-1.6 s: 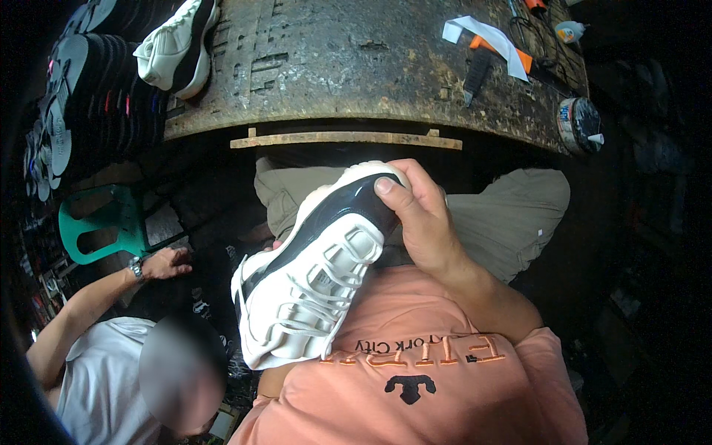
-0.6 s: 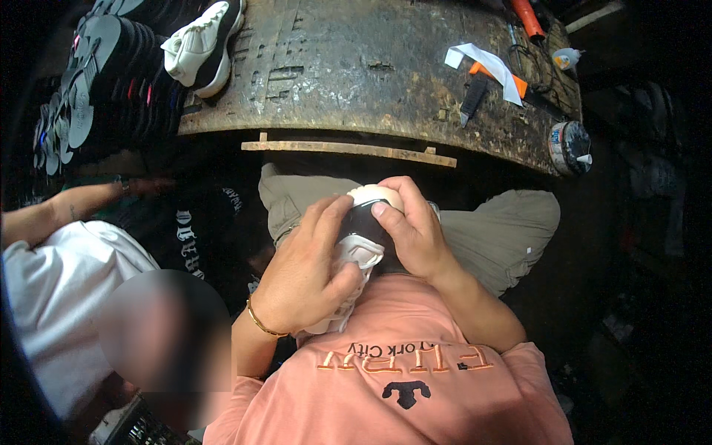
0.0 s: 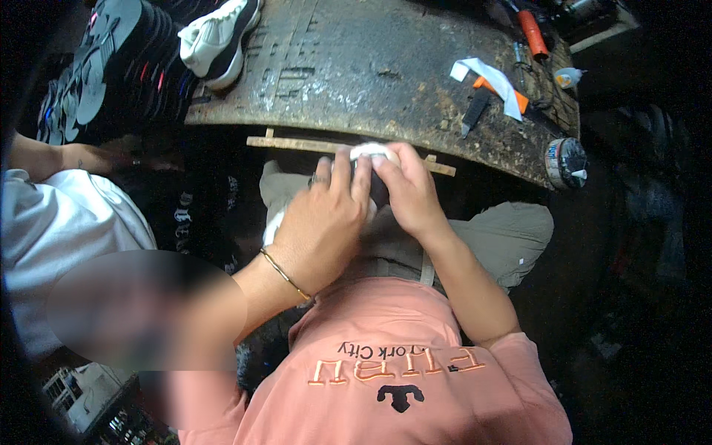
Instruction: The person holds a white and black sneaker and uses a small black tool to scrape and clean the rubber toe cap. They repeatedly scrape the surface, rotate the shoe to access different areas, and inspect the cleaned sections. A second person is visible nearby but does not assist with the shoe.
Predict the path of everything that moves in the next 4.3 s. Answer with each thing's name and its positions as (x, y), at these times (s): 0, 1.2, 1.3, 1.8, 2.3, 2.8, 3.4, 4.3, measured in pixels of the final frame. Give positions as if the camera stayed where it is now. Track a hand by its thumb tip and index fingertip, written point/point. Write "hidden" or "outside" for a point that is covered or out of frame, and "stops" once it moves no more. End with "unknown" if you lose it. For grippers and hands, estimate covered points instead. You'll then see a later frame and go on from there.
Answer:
white and black sneaker: (332, 202) (306, 121) (306, 120) (305, 122) (317, 120) (316, 122) (314, 122) (309, 132)
small black-handled knife: (475, 110) (503, 134) (505, 130) (514, 132) (608, 199) (605, 213) (599, 207) (437, 79)
left hand: (352, 224)/(357, 156) (355, 116)/(354, 80) (354, 114)/(353, 79) (357, 115)/(357, 82) (351, 130)/(355, 80) (343, 124)/(351, 75) (340, 127)/(351, 76) (369, 123)/(374, 91)
right hand: (378, 156)/(379, 152) (496, 145)/(500, 132) (499, 140)/(502, 131) (510, 142)/(514, 130) (599, 188)/(605, 186) (593, 200)/(599, 199) (586, 197)/(594, 196) (409, 100)/(417, 82)

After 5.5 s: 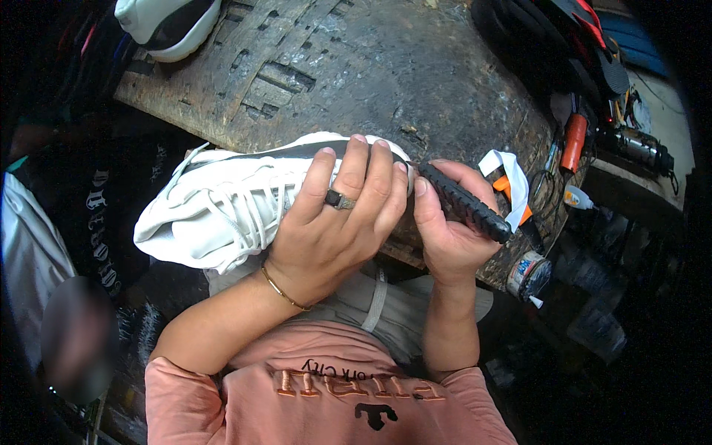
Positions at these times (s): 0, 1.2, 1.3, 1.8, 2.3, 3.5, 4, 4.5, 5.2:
white and black sneaker: (267, 204) (267, 204) (270, 203) (273, 206) (272, 208) (275, 207) (279, 205) (295, 203) (276, 190)
small black-handled knife: (459, 200) (471, 200) (492, 166) (496, 149) stops
left hand: (379, 202)/(395, 167) (380, 206)/(396, 170) (376, 205)/(396, 171) (367, 215)/(382, 188) (368, 217)/(382, 192) (360, 209)/(383, 189) (357, 207)/(378, 184) (362, 204)/(372, 171) (325, 219)/(366, 142)
right hand: (419, 182)/(437, 167) (433, 180)/(452, 162) (452, 167)/(461, 159) (423, 179)/(414, 164) (405, 175)/(406, 169) (400, 178)/(403, 171) (397, 177)/(398, 167) (392, 171)/(374, 163) (389, 152)/(382, 155)

